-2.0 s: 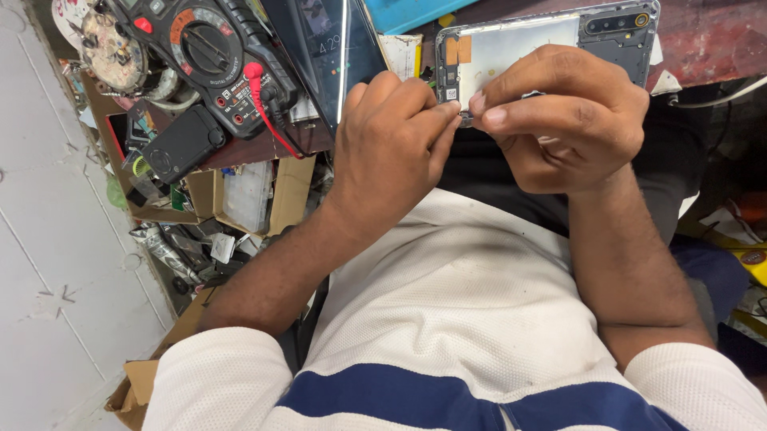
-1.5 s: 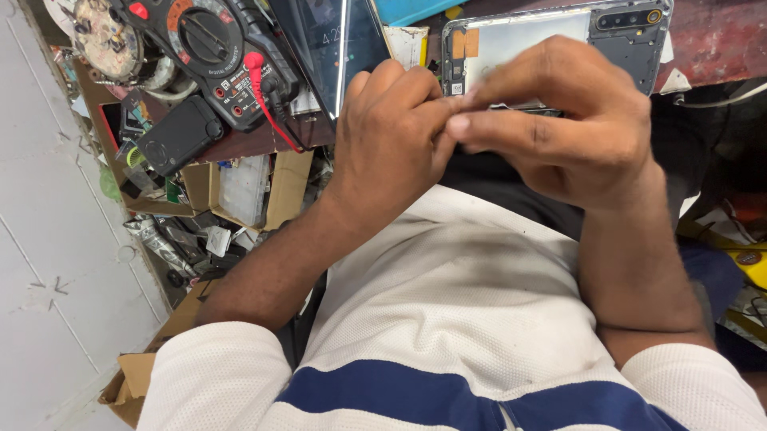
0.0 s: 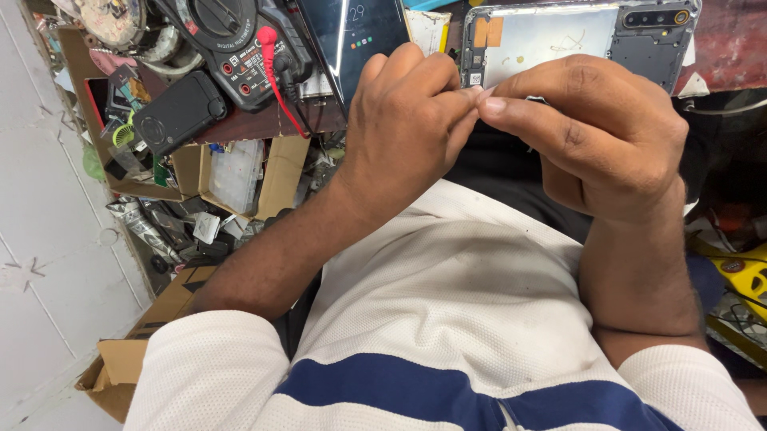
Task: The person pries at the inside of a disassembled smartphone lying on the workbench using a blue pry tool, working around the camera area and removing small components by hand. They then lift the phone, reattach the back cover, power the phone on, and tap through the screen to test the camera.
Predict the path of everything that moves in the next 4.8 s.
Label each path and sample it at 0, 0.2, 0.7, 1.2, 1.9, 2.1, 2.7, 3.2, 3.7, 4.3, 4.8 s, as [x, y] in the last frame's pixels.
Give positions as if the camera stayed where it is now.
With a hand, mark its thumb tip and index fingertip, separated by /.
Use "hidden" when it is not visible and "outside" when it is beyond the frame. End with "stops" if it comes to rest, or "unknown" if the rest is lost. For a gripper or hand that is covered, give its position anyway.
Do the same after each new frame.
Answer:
smartphone with back cover removed: [575, 48] [575, 48] [575, 48] [575, 48] [575, 48] [575, 48] [583, 50] [598, 45] [614, 44] [684, 43] [684, 43]
blue precision screwdriver: hidden hidden hidden [496, 106] [485, 109] [482, 110] [473, 113] hidden hidden [513, 144] [494, 176]
left hand: [485, 104]/[469, 105] [485, 109]/[476, 98] [482, 104]/[465, 108] [481, 113]/[478, 93] [469, 116]/[464, 110] [463, 115]/[443, 118] [470, 111]/[481, 45] [466, 112]/[480, 47] [463, 94]/[479, 40] outside outside
right hand: [495, 111]/[488, 104] [498, 115]/[491, 103] [500, 118]/[493, 101] [483, 129]/[486, 125] [451, 138]/[450, 129] [450, 141]/[441, 130] [438, 157]/[424, 144] [437, 140]/[421, 136] [448, 139]/[420, 131] [471, 184]/[481, 212] [458, 259]/[440, 279]

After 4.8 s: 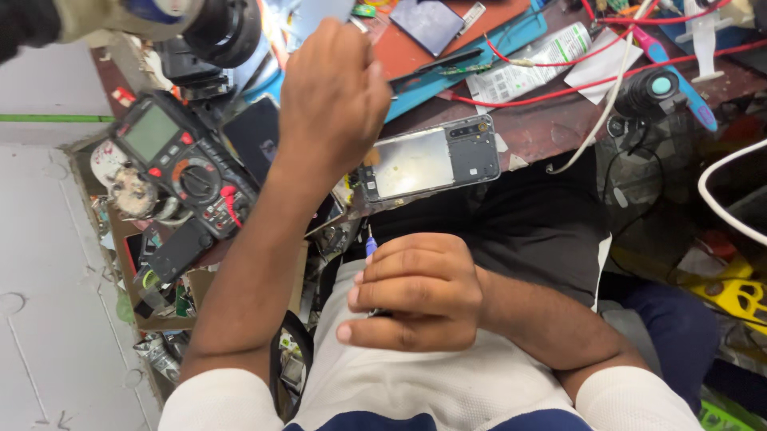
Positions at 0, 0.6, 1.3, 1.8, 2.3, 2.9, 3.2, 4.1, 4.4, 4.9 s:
blue precision screwdriver: [372, 249] [461, 175] [620, 100] [587, 110] [588, 107] [546, 98] [530, 101] hidden hidden hidden
left hand: [378, 69]/[367, 57] [441, 155]/[431, 150] [469, 136]/[464, 130] [484, 119]/[476, 116] [466, 119]/[475, 117] [469, 135]/[472, 128] [467, 139]/[468, 129] [468, 138]/[469, 128] [456, 110]/[447, 107] [386, 21]/[366, 19]
right hand: [363, 313]/[341, 327] [453, 212]/[469, 198] [678, 81]/[671, 75] [628, 90]/[657, 74] [621, 87]/[663, 68] [560, 71]/[596, 48] [538, 79]/[566, 60] [491, 110]/[495, 90] [477, 103]/[466, 91] [486, 106]/[477, 92]

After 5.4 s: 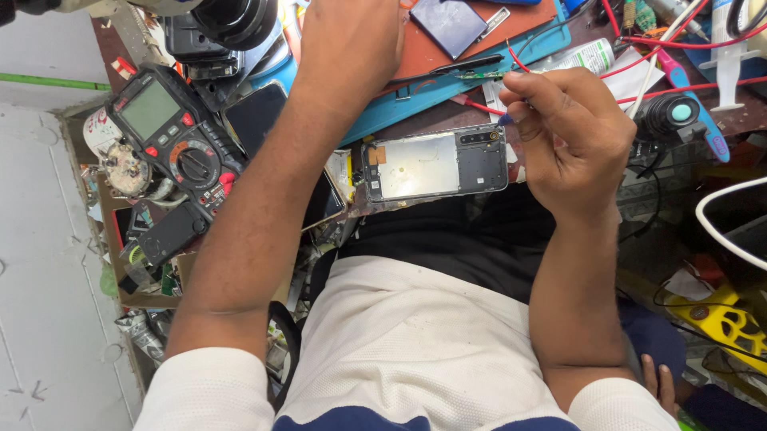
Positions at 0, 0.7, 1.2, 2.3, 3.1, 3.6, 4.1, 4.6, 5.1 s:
blue precision screwdriver: [506, 120] [563, 107] [565, 112] [559, 109] [556, 112] [482, 148] [470, 151] stops
left hand: [402, 3]/[388, 3] [451, 175]/[444, 170] [453, 167]/[442, 161] [449, 160]/[447, 152] [451, 165]/[450, 154] [462, 192]/[457, 168] [463, 193]/[458, 165] [464, 193]/[457, 165] [452, 185]/[431, 182]
right hand: [515, 96]/[513, 82] [593, 96]/[623, 62] [592, 96]/[627, 54] [595, 91]/[610, 68] [589, 83]/[594, 90] [489, 127]/[493, 112] [482, 136]/[481, 124] [478, 136]/[477, 127] [454, 167]/[454, 150]

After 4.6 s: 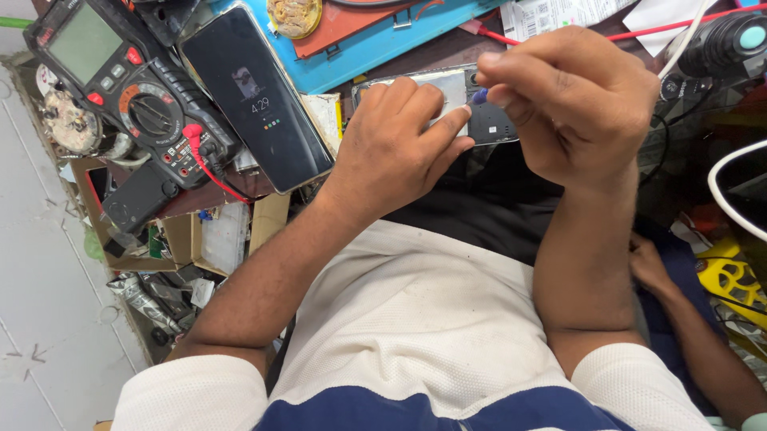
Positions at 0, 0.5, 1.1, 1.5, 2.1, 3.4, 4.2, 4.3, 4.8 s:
blue precision screwdriver: [482, 96] [481, 98] [479, 100] [492, 97] [485, 98] [515, 109] [492, 125] [484, 128] [453, 124]
left hand: [472, 146]/[465, 112] [458, 136]/[434, 133] [294, 123]/[341, 111] [365, 99]/[367, 100] [442, 109]/[437, 112] [373, 127]/[375, 126] [369, 131]/[365, 137] [368, 131]/[364, 135] [378, 145]/[366, 147]
right hand: [495, 75]/[495, 62] [463, 115]/[466, 92] [494, 93]/[490, 95] [517, 83]/[505, 75] [495, 97]/[502, 91] [519, 109]/[555, 94] [498, 126]/[520, 119] [489, 128]/[511, 121] [468, 129]/[498, 112]

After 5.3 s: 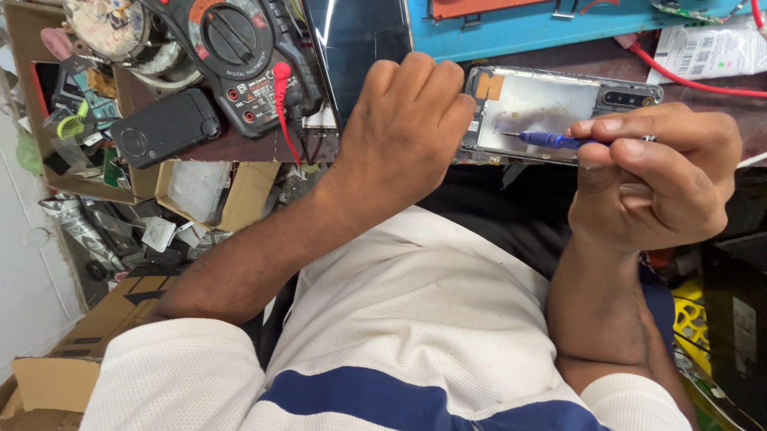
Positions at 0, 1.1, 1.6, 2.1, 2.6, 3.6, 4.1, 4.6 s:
blue precision screwdriver: [563, 141] [562, 140] [516, 126] [509, 123] [501, 117] [484, 106] hidden hidden
left hand: [447, 113]/[447, 119] [452, 144]/[449, 120] [457, 159]/[447, 121] [453, 157]/[447, 121] [456, 155]/[445, 126] [459, 155]/[452, 121] [440, 143]/[433, 125] [423, 136]/[416, 118]
right hand: [582, 148]/[619, 140] [589, 148]/[627, 139] [528, 132]/[561, 133] [512, 118]/[539, 120] [477, 98]/[483, 87] [506, 107]/[500, 87] [444, 130]/[441, 115] [427, 141]/[406, 136]

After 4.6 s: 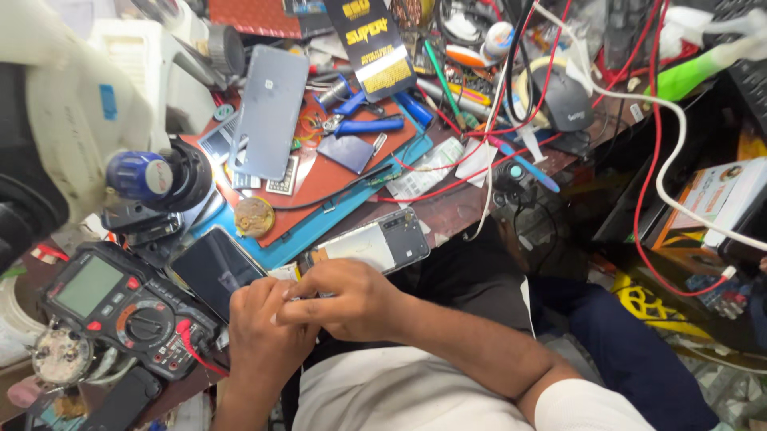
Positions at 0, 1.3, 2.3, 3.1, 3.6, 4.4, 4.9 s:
smartphone with back cover removed: [367, 249] [381, 249] [387, 287] [424, 260] [386, 207] [411, 206] [411, 204]
left hand: [318, 302]/[304, 295] [393, 271]/[376, 221] [377, 295]/[401, 262] [336, 234]/[440, 242] [307, 199]/[407, 194] [353, 189]/[442, 185] [355, 179]/[443, 178]

